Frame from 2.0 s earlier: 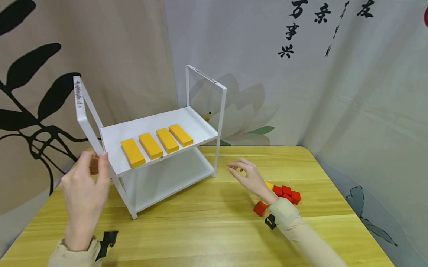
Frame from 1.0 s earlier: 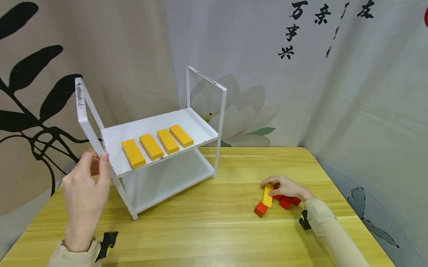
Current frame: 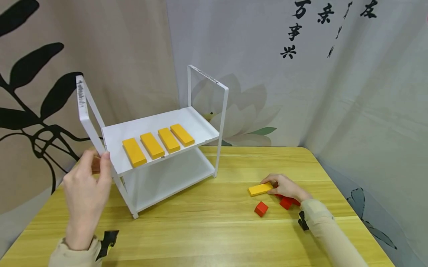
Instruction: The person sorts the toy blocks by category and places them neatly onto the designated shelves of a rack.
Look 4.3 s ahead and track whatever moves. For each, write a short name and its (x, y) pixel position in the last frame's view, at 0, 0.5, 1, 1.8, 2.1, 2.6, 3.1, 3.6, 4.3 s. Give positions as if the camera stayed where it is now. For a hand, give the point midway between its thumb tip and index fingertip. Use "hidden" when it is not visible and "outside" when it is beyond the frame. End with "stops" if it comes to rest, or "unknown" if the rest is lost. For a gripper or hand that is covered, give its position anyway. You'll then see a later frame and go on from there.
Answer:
yellow rectangular block: (260, 189) (258, 181) (255, 171) (242, 154) (232, 147) (216, 137) (202, 130) (198, 128) (196, 130)
right hand: (260, 188) (258, 181) (256, 174) (244, 159) (233, 153) (217, 142) (202, 135) (196, 132) (194, 132)

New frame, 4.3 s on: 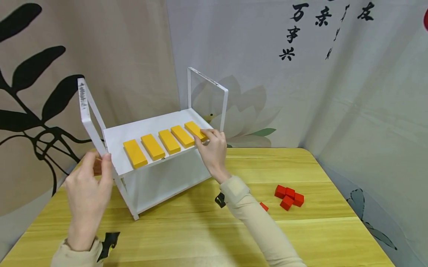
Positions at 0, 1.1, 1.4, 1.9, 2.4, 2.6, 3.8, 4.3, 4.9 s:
red cube block: (264, 206) (264, 206) (264, 206) (264, 206) (262, 210) (262, 211) (241, 188) (218, 181) (192, 178)
right hand: (194, 133) (216, 157) (228, 176) (249, 199) (258, 210) (257, 210) (237, 190) (214, 182) (188, 179)

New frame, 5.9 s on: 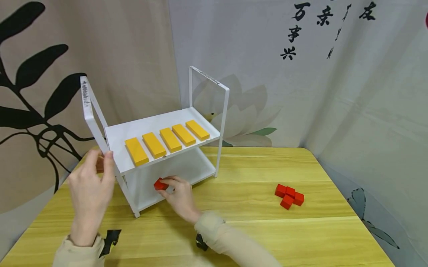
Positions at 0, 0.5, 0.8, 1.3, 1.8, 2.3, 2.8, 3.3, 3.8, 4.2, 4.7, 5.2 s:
red cube block: (160, 185) (152, 191) (149, 192) stops
red cube block: (280, 191) (280, 191) (280, 191) (280, 191) (280, 191) (280, 191) (280, 191) (280, 191) (279, 189) (277, 189) (271, 183) (260, 176)
right hand: (155, 185) (146, 191) (143, 193) (142, 196) (149, 194) (185, 188) (239, 183) (270, 184) (275, 188) (273, 188) (268, 183) (257, 178)

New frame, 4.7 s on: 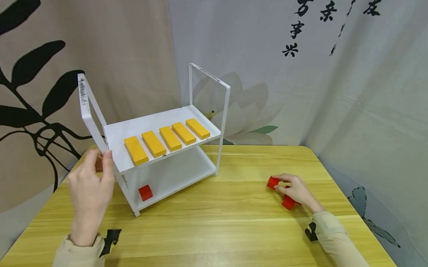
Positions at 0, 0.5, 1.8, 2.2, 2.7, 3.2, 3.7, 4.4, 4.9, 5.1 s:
red cube block: (273, 182) (261, 176) (223, 172) (217, 172) (198, 174) (181, 180) (168, 184) (158, 187) stops
right hand: (269, 182) (258, 177) (221, 173) (214, 173) (196, 175) (177, 181) (164, 183) (155, 185) (157, 183) (161, 183)

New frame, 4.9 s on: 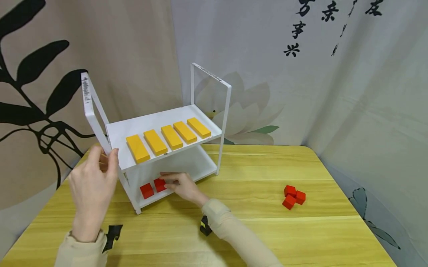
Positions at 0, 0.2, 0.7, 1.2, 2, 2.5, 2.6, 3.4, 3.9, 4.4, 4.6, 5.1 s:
red cube block: (290, 191) (290, 191) (290, 191) (290, 191) (290, 191) (289, 190) (288, 190) (276, 177) (263, 170) (245, 168) (237, 168) (220, 169)
right hand: (158, 182) (162, 181) (197, 177) (248, 175) (286, 190) (284, 189) (283, 188) (272, 176) (259, 170) (241, 168) (234, 168) (217, 169)

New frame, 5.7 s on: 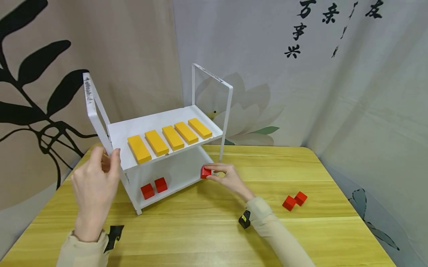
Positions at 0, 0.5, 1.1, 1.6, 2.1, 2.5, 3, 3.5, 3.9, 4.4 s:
red cube block: (206, 172) (190, 176) (176, 180) stops
right hand: (202, 172) (185, 175) (170, 179) (169, 178) (172, 178) (194, 176) (242, 177) (276, 186) (284, 198) (285, 203)

